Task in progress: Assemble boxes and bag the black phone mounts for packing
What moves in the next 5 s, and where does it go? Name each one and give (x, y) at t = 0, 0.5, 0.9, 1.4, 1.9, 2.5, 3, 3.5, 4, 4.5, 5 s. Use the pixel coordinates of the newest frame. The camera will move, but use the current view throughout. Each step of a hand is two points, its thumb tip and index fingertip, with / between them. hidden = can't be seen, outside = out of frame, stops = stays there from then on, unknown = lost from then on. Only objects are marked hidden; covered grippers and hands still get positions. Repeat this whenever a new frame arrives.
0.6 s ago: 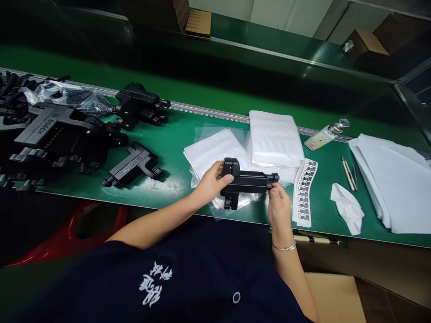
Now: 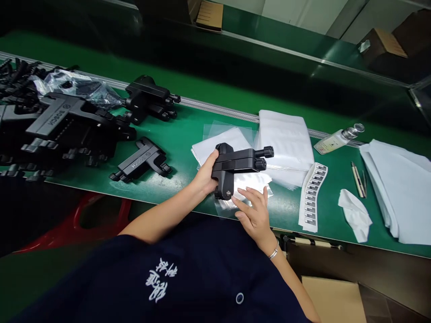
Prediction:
black phone mount: (237, 164) (249, 171) (251, 176) (251, 171) (276, 194) (269, 198) (246, 190) (233, 180) (241, 180) stops
metal tweezers: (364, 181) (364, 181) (364, 181) (364, 181) (364, 181) (364, 181) (364, 181) (363, 180) (362, 180) (422, 219) (398, 230)
left hand: (218, 148)/(227, 155) (229, 149)/(236, 158) (232, 152)/(237, 162) (236, 151)/(242, 162) (270, 203)/(272, 163) (249, 214)/(263, 169) (223, 189)/(235, 170) (226, 186)/(218, 162) (228, 185)/(238, 167) stops
right hand: (238, 214)/(232, 202) (240, 199)/(242, 185) (235, 200)/(232, 197) (256, 201)/(254, 188) (289, 196)/(277, 191) (279, 209)/(282, 188) (278, 199)/(268, 182) (372, 185)/(363, 175) (368, 176)/(368, 181) (412, 214)/(416, 211) (387, 222)/(375, 222)

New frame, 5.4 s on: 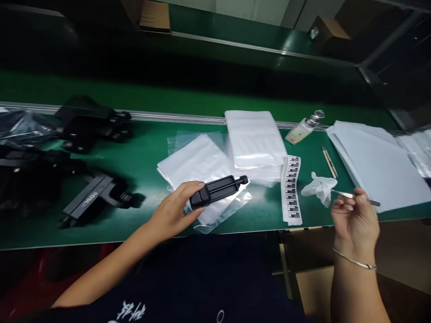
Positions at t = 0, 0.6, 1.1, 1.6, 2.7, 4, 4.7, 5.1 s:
black phone mount: (215, 191) (206, 197) (207, 198) (204, 198) (226, 194) (201, 191) (205, 184) (205, 184)
metal tweezers: (356, 197) (235, 224) (231, 225) (246, 196) (312, 184) stops
white wiping cloth: (319, 188) (226, 191) (226, 186) (226, 186) (324, 171) (323, 177) stops
left hand: (198, 204)/(204, 184) (202, 208)/(205, 187) (202, 206)/(203, 188) (203, 206)/(204, 188) (206, 186)/(211, 178) (191, 175)/(203, 166) (285, 224)/(289, 205) (286, 218)/(288, 212)
right hand: (352, 192)/(352, 191) (229, 214)/(213, 206) (226, 215)/(212, 202) (234, 197)/(227, 194) (319, 193)/(318, 180) (296, 220)/(303, 218) (296, 223)/(295, 218) (296, 225)/(292, 223)

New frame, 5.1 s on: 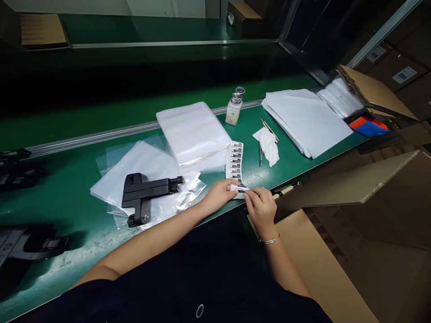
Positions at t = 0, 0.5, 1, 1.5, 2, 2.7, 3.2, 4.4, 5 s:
black phone mount: (147, 192) (153, 189) (162, 194) (162, 195) (162, 195) (162, 195) (162, 196) (172, 193) (162, 196)
small barcode sticker: (241, 189) (204, 192) (161, 194) (160, 195) (160, 195) (160, 195) (160, 194) hidden (160, 197)
left hand: (237, 192)/(240, 186) (153, 183)/(161, 170) (149, 196)/(154, 182) (148, 196)/(155, 182) (148, 196)/(155, 182) (148, 197)/(155, 182) (148, 197)/(155, 182) (166, 202)/(169, 197) (113, 196)/(129, 191)
right hand: (247, 195)/(244, 195) (244, 186)/(244, 176) (162, 185)/(166, 192) (164, 185)/(167, 192) (164, 186)/(167, 192) (164, 186)/(167, 193) (163, 185)/(166, 192) (180, 193)/(174, 177) (178, 197)/(168, 181)

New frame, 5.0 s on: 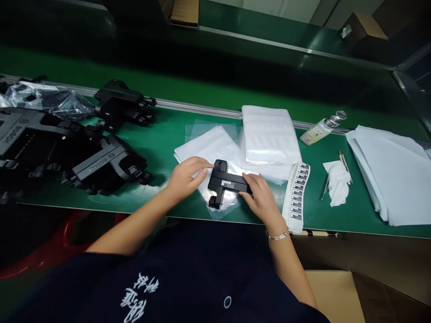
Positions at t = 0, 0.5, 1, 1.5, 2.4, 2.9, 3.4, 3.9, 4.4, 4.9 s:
black phone mount: (227, 183) (276, 178) (270, 197) (266, 208) (258, 226) (273, 228) (255, 224) (243, 211) (235, 208) (226, 205)
small barcode sticker: (228, 184) hidden hidden hidden (270, 219) (283, 226) (261, 221) (246, 211) hidden hidden
clear plastic bag: (212, 166) (212, 166) (212, 167) (208, 166) (216, 168) (215, 170) (215, 171) (216, 171) (234, 188) (242, 223)
left hand: (205, 167)/(212, 167) (228, 224)/(238, 211) (205, 195)/(207, 199) (222, 197)/(218, 198) (231, 200)/(229, 206) (219, 205)/(222, 210) (226, 200)/(225, 206) (230, 199)/(239, 196) (269, 242)/(286, 243) (223, 205)/(235, 194)
right hand: (242, 191)/(240, 174) (282, 193)/(271, 190) (272, 203)/(263, 189) unknown

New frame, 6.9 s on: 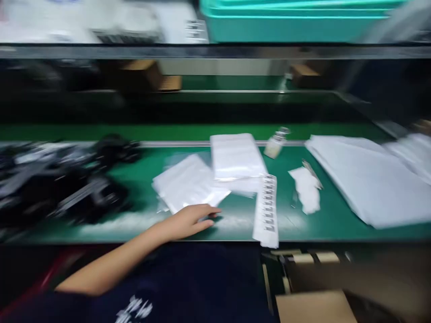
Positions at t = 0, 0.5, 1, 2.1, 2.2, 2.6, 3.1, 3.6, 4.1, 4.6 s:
black phone mount: (88, 193) (89, 193) (127, 185) (183, 215) (191, 208) (198, 208) (191, 213) (194, 202) (194, 198) (180, 192)
left hand: (212, 221)/(220, 213) (78, 200)/(76, 188) (131, 191)/(140, 180) (172, 198)/(187, 196) (172, 208)/(183, 189) (176, 217)/(184, 197) (176, 222)/(181, 195) (172, 189)/(184, 187) (168, 193)/(178, 183) (158, 178)/(171, 181)

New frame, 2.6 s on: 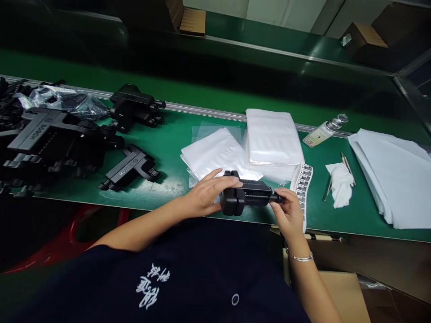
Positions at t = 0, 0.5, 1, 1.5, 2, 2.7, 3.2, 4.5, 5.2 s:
black phone mount: (246, 195) (251, 201) (244, 189) (233, 183) (215, 172) (246, 191) (248, 199) (215, 188) (262, 183)
strip of barcode labels: (302, 190) (302, 190) (302, 190) (302, 190) (302, 190) (302, 190) (302, 190) (302, 190) (302, 201)
left hand: (228, 202)/(239, 183) (233, 209)/(229, 179) (227, 173)/(229, 169) (225, 177)/(223, 164) (206, 156)/(212, 159) (237, 199)/(245, 162) (243, 176)/(250, 169) (223, 170)/(233, 175) (243, 178)/(244, 172)
right hand: (273, 203)/(276, 194) (277, 200)/(266, 200) (267, 196)/(264, 194) (264, 184)/(259, 188) (256, 189)/(240, 187) (270, 184)/(254, 181) (265, 190)/(246, 187) (220, 202)/(233, 188) (307, 228)/(309, 223)

